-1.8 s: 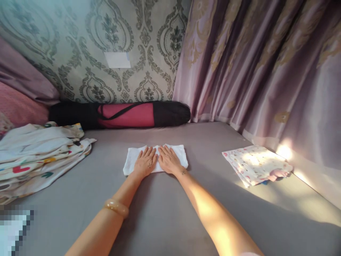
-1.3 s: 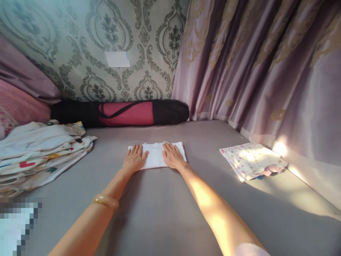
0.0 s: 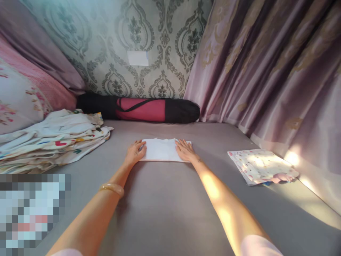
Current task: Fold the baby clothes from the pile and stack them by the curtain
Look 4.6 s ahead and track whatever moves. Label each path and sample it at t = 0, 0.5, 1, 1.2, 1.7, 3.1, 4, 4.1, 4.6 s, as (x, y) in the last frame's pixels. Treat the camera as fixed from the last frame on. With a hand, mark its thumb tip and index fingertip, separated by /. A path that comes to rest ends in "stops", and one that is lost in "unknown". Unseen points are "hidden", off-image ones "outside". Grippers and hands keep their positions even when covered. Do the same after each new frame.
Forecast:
folded white baby garment: (162, 150) (162, 150) (162, 150) (162, 150) (162, 150) (166, 151) (171, 157) (171, 172) (169, 180)
left hand: (145, 147)/(146, 142) (142, 146)/(145, 142) (141, 146)/(145, 143) (140, 146)/(145, 143) (138, 140)/(142, 140) (151, 142)/(150, 142) (143, 157)/(145, 153) (140, 176)/(145, 172) (139, 191)/(149, 186)
right hand: (176, 146)/(176, 141) (162, 146)/(164, 140) (155, 146)/(157, 139) (151, 145)/(153, 138) (144, 145)/(145, 138) (180, 143)/(180, 140) (201, 158)/(195, 156) (204, 175)/(194, 176) (206, 188)/(196, 192)

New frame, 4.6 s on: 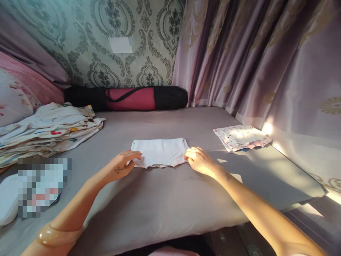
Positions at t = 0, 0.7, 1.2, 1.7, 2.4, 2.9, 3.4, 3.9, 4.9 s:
left hand: (134, 163)/(143, 160) (139, 141)/(139, 141) (138, 141)/(136, 142) (157, 149)/(158, 143) (156, 148)/(158, 142) (152, 147)/(151, 140) (146, 148)/(144, 141) (155, 157)/(154, 147) (132, 151)/(134, 147)
right hand: (192, 156)/(184, 161) (180, 138)/(181, 139) (186, 140)/(180, 140) (160, 149)/(158, 140) (160, 149)/(159, 141) (165, 146)/(165, 138) (174, 146)/(175, 138) (165, 147)/(164, 138) (148, 152)/(149, 143)

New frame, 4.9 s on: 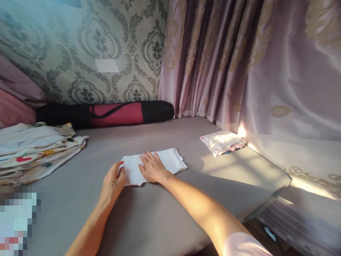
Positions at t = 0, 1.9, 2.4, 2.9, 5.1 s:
folded white baby garment: (152, 166) (148, 168) (178, 155) (225, 140) (221, 140)
right hand: (139, 167)/(140, 158) (174, 164)/(173, 155) (209, 152)/(204, 146) (249, 134)/(240, 128) (210, 141)/(207, 137)

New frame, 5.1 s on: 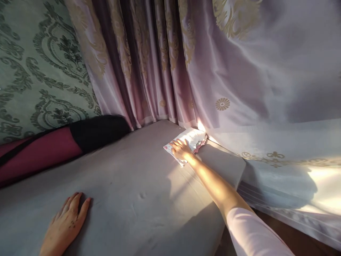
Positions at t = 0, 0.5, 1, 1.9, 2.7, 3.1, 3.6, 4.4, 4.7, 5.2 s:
white long-sleeved baby shirt: hidden hidden outside outside hidden outside (18, 194) (79, 199) (105, 200) (110, 200)
left hand: (83, 215)/(90, 199) (89, 199)/(83, 193) (89, 198)/(85, 192) outside unknown
right hand: (173, 148)/(170, 144) (188, 137)/(188, 134) (174, 151)/(172, 146) (110, 229)/(107, 213) (110, 230)/(106, 214) (109, 229)/(104, 214) (91, 231)/(94, 197) (50, 179)/(52, 174) (79, 175)/(78, 174) (102, 172)/(91, 171)

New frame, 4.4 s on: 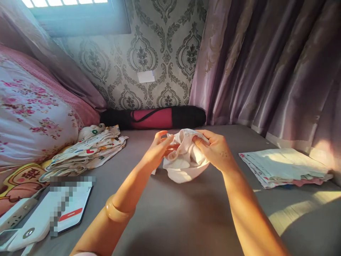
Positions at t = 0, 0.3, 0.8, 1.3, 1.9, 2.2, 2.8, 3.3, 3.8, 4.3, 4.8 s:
white long-sleeved baby shirt: (184, 156) (197, 168) (199, 170) (197, 169) (196, 170) (199, 171) (194, 169) (198, 165) (196, 163) (184, 155) (174, 137)
left hand: (175, 135)/(169, 133) (184, 147)/(182, 152) (188, 161)/(186, 160) (185, 158)/(185, 159) (183, 159)/(184, 161) (174, 172)/(186, 171) (170, 145)/(170, 147) (177, 154)/(178, 155) (169, 152)/(167, 153) (158, 130)/(156, 131) (142, 108)/(142, 112)
right hand: (193, 137)/(189, 134) (201, 142)/(196, 141) (207, 148)/(198, 143) (207, 147)/(200, 143) (197, 148)/(195, 144) (200, 147)/(198, 145) (201, 148)/(201, 145) (209, 138)/(210, 144) (213, 138)/(212, 143) (206, 136)/(203, 136) (218, 113)/(211, 109)

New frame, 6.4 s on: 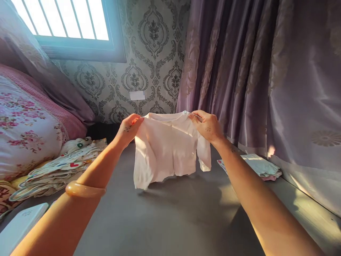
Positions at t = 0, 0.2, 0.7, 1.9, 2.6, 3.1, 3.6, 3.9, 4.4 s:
white long-sleeved baby shirt: (170, 146) (170, 151) (164, 178) (163, 185) (163, 182) stops
left hand: (145, 119)/(144, 123) (137, 122)/(138, 123) unknown
right hand: (188, 116)/(189, 116) (190, 118)/(189, 116) (198, 119)/(198, 123) (173, 153)/(173, 153) (178, 152)/(178, 150) unknown

